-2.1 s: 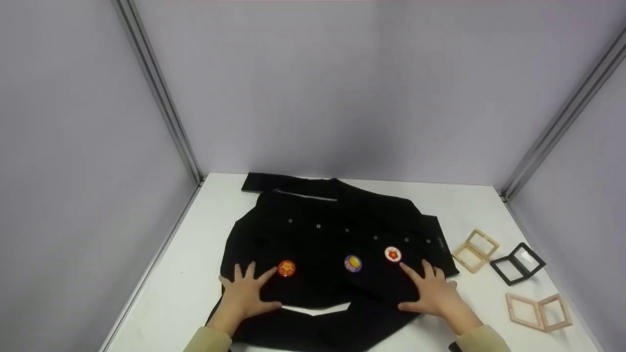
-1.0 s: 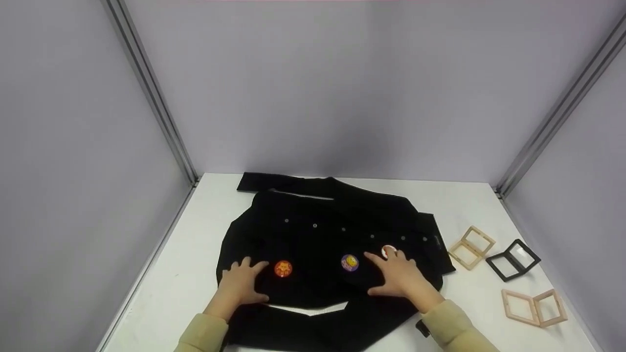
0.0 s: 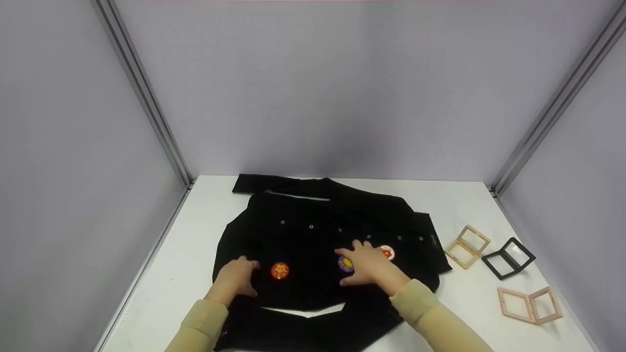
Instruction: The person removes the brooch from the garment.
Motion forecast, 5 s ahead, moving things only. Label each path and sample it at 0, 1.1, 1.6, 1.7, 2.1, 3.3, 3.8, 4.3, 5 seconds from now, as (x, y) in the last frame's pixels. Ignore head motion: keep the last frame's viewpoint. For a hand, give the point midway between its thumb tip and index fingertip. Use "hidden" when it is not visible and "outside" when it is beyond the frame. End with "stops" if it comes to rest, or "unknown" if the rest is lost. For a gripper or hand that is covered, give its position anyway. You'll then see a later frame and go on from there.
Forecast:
right hand: (337, 268) (327, 269) (317, 267) (315, 267) (311, 265) (288, 265) (285, 263) (284, 269) (280, 271)

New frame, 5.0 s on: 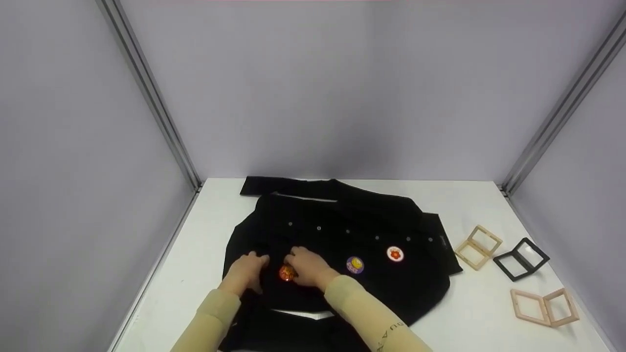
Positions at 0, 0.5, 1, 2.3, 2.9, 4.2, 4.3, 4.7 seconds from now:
left hand: (262, 279) (261, 283) (261, 282) (261, 284) (262, 282) (278, 271) stops

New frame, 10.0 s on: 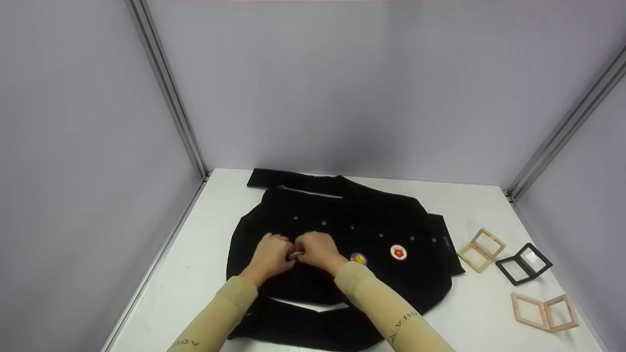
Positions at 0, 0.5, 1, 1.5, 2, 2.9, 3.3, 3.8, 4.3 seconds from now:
round orange brooch: (296, 254) (298, 252) (299, 249) (304, 248) (310, 245) stops
left hand: (288, 258) (290, 256) (294, 253) (298, 250) (303, 248) (309, 250) (307, 252) stops
right hand: (296, 255) (294, 252) (297, 248) (303, 246) (310, 245) (315, 248) stops

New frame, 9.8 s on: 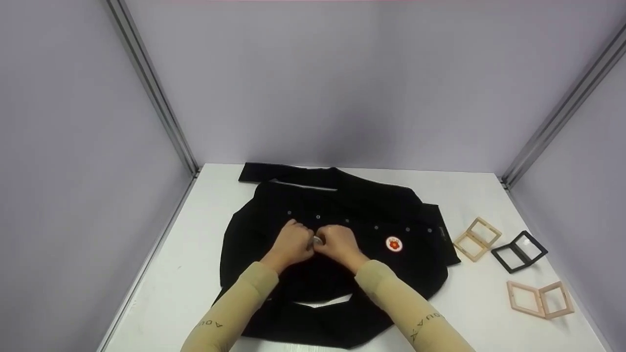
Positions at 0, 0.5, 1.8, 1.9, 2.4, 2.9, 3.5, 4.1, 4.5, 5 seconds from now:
round orange brooch: (317, 240) (315, 240) (317, 239) (318, 239) (324, 237) (329, 240) (337, 240) (348, 240) (357, 238) (365, 235)
left hand: (305, 245) (306, 245) (309, 244) (310, 244) (314, 243) (315, 248) (308, 253) (300, 256) (295, 262) (294, 262)
right hand: (315, 242) (313, 240) (319, 239) (319, 239) (325, 238) (329, 244) (338, 244) (350, 246) (360, 243) (370, 240)

